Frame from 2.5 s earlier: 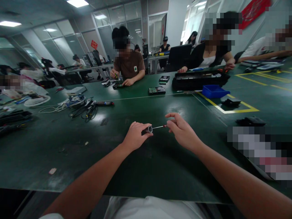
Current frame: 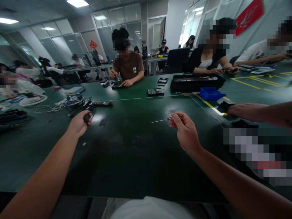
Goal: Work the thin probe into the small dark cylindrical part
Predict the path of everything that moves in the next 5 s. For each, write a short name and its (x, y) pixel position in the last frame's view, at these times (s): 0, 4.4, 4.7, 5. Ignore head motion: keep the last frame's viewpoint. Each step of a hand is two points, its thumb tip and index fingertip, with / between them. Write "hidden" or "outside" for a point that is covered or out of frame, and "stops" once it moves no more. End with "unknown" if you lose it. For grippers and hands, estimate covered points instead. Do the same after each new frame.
small dark cylindrical part with silver rim: (87, 118) hidden (107, 115) (143, 123)
right hand: (174, 115)/(171, 116) (169, 118)/(166, 120) (170, 117)/(167, 119) (172, 116)/(169, 117)

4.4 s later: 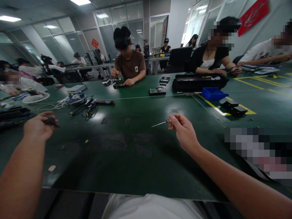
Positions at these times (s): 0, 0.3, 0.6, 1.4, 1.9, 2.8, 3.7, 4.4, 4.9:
small dark cylindrical part with silver rim: hidden (109, 113) (146, 122) (149, 128) stops
right hand: (171, 116)/(168, 119) (173, 116)/(170, 118) (175, 115)/(171, 116) (169, 119)/(168, 120) (168, 121)/(166, 125) (168, 121)/(163, 117) (170, 116)/(168, 121) (170, 117)/(166, 123) (169, 119)/(167, 120)

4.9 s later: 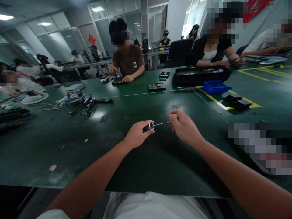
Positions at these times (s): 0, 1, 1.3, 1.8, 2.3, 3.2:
small dark cylindrical part with silver rim: (150, 127) (148, 124) (149, 126) (149, 125) (144, 121) (147, 125)
left hand: (153, 131)/(154, 122) (150, 127)/(152, 119) (151, 129)/(154, 121) (151, 129)/(153, 122) (148, 124)/(148, 116) (152, 128)/(153, 125)
right hand: (169, 115)/(167, 116) (174, 110)/(171, 114) (170, 113)/(168, 118) stops

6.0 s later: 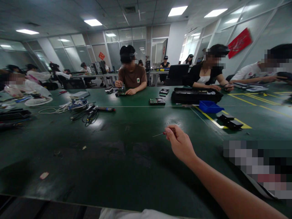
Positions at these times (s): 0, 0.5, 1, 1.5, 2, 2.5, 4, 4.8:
small dark cylindrical part with silver rim: hidden hidden (42, 132) (138, 129) (145, 137) (146, 138) (147, 139) (148, 137)
right hand: (167, 129)/(165, 132) (167, 129)/(165, 132) (166, 130)/(164, 130) (167, 129)/(168, 134) (167, 133)/(164, 130) (164, 133)/(163, 133) (164, 134)/(159, 130) (171, 126)/(167, 129)

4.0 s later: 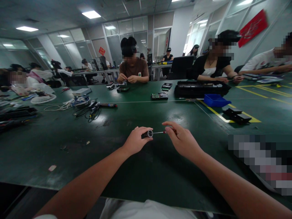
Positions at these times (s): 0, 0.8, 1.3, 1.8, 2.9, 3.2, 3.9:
thin metal probe with red handle: (164, 132) (168, 127) (166, 128) (165, 128) (163, 132) stops
right hand: (166, 128)/(161, 125) (173, 120)/(169, 124) (170, 123)/(167, 125) (168, 125)/(166, 125) (165, 130)/(160, 125) stops

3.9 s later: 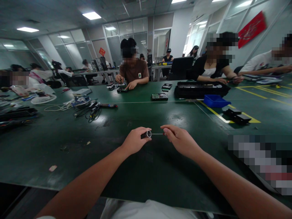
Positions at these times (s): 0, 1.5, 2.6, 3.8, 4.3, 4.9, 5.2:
thin metal probe with red handle: (163, 134) (164, 131) (166, 127) (165, 132) (168, 126) (165, 129) (166, 131)
right hand: (164, 129)/(160, 127) (166, 127)/(164, 126) (170, 122)/(168, 125) (169, 126)/(165, 123) (173, 119)/(171, 124) (167, 125)/(168, 129) (168, 126)/(166, 130)

